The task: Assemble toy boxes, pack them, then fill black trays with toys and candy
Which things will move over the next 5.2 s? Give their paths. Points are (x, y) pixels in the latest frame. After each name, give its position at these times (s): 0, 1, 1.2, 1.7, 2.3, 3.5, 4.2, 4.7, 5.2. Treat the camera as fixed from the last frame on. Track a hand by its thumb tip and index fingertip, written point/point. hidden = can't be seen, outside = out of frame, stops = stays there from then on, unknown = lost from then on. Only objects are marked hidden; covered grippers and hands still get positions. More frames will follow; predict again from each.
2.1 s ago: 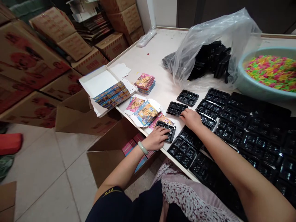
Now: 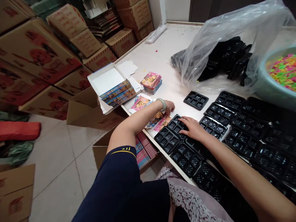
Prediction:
black plastic tray: (196, 100) (196, 100) (196, 100) (196, 100) (196, 99) (187, 111) stops
flat pink toy carton: (163, 123) (161, 89) (149, 85) (144, 114) (152, 111) (148, 104) stops
clear plastic bag of black trays: (229, 52) (229, 52) (229, 52) (229, 52) (229, 52) hidden (219, 49) (219, 53) (219, 52)
left hand: (168, 116)/(170, 113) (154, 74)/(155, 71) (145, 70)/(144, 68) (146, 99)/(148, 97) (156, 126)/(153, 112) unknown
right hand: (180, 131)/(178, 119) (182, 129)/(179, 121) (183, 129)/(180, 121) (183, 130)/(180, 122) (195, 108)/(193, 103) (203, 89)/(199, 84) (200, 88)/(199, 87) (204, 82)/(204, 82) (195, 78)/(193, 80)

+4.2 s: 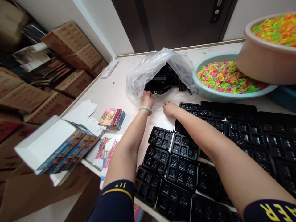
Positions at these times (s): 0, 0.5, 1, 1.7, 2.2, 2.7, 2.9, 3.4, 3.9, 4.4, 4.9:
small stack of black trays: hidden hidden hidden hidden (156, 88) (158, 93) (161, 106) (156, 116) (144, 117) (154, 122) (146, 117)
yellow toy ring: (155, 93) (155, 93) hidden hidden (179, 104) (180, 106) (181, 107) stops
left hand: (151, 96)/(153, 95) (156, 109)/(158, 109) unknown
right hand: (164, 110)/(163, 108) (166, 103)/(167, 101) (156, 103)/(155, 104) (185, 107)/(183, 107) (183, 104)/(181, 104) (166, 99)/(167, 100) (164, 103)/(168, 104) (159, 117)/(164, 117) (163, 111)/(167, 116) (158, 122)/(164, 125) (163, 137)/(162, 136)

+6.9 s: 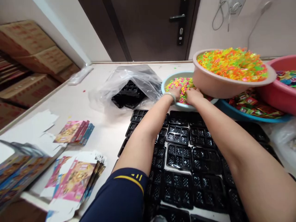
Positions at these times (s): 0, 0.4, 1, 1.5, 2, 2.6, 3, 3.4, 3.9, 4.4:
handful of colorful toy rings: hidden hidden (173, 79) (162, 109) (166, 129) (169, 134) (168, 135) (170, 134) (167, 134) (162, 137)
green toy ring: hidden hidden hidden hidden hidden hidden hidden (181, 124) (197, 115) (197, 115)
left hand: (177, 99)/(181, 86) (180, 95)/(182, 89) (176, 80)/(174, 78) (166, 104)/(163, 101) (172, 125)/(169, 122) (177, 129)/(174, 127) (175, 128)/(173, 126) (177, 125)/(175, 124) (174, 126)/(171, 124) (170, 130)/(168, 128)
right hand: (185, 100)/(185, 94) (189, 97)/(186, 97) (188, 92)/(188, 92) (175, 115)/(174, 115) (170, 127)/(171, 121) (174, 128)/(176, 126) (172, 129)/(175, 127) (181, 126)/(184, 125) (199, 115)/(196, 114) (199, 130)/(196, 130)

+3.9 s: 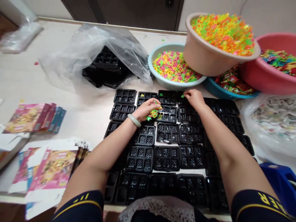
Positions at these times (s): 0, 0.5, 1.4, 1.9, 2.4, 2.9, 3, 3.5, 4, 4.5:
handful of colorful toy rings: (154, 114) (150, 117) (156, 148) (153, 170) (145, 170) (139, 171) (140, 175) (159, 196) (163, 206) (148, 214)
yellow toy ring: hidden hidden hidden hidden hidden hidden hidden (169, 175) (186, 189) (186, 189)
left hand: (161, 106)/(158, 104) (158, 110)/(156, 108) (167, 141)/(166, 137) (164, 164)/(166, 154) (153, 163)/(154, 152) (145, 161)/(148, 149) (146, 166)/(150, 153) (171, 188)/(176, 179) (176, 197)/(180, 187) (157, 204)/(163, 195)
right hand: (185, 95)/(183, 95) (185, 109)/(182, 110) (163, 140)/(163, 136) (162, 160)/(162, 156) (163, 156)/(162, 158) (193, 154)/(190, 153) (190, 155)/(187, 151) (175, 180)/(167, 176) (188, 186)/(182, 184) (163, 197)/(153, 195)

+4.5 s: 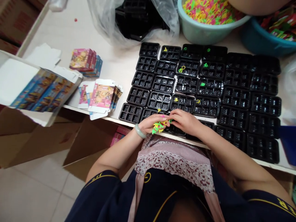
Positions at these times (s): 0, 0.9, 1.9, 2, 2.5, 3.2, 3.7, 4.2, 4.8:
handful of colorful toy rings: (160, 126) (132, 121) (141, 96) (140, 96) (141, 87) (142, 75) (142, 74) (138, 71) (139, 79)
yellow toy ring: hidden (153, 113) (146, 116) stops
green toy ring: hidden hidden (156, 91) (156, 97) (155, 98) stops
green toy ring: hidden hidden hidden hidden (146, 93) (157, 80) stops
left hand: (167, 120)/(172, 119) (134, 112)/(139, 110) (139, 84)/(142, 87) (137, 85)/(140, 87) (135, 79)/(139, 81) (135, 64)/(140, 67) (138, 63)/(141, 65) (135, 60)/(139, 63) (138, 68)/(141, 72)
right hand: (172, 121)/(165, 119) (152, 111)/(151, 113) (150, 94)/(149, 91) (152, 98)/(150, 96) (144, 94)/(144, 92) (159, 79)/(158, 78) (159, 64)/(156, 63) (153, 74)/(152, 74) (157, 80)/(157, 81)

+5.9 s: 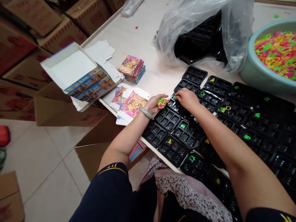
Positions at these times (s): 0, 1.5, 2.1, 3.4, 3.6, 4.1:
handful of colorful toy rings: (162, 103) (152, 123) (137, 129) (174, 90) (176, 90) (176, 87)
green toy ring: (175, 97) (170, 103) (170, 103) hidden hidden hidden
green toy ring: hidden (154, 119) (151, 127) stops
left hand: (165, 94)/(169, 97) (155, 111)/(156, 115) (141, 121)/(142, 124) (178, 76)/(179, 85) (179, 77)/(180, 84) (179, 79)/(181, 83)
right hand: (177, 97)/(175, 98) (156, 117)/(154, 115) (152, 125)/(150, 126) (176, 89)/(175, 87) (179, 89)/(178, 88) (185, 81)/(184, 83)

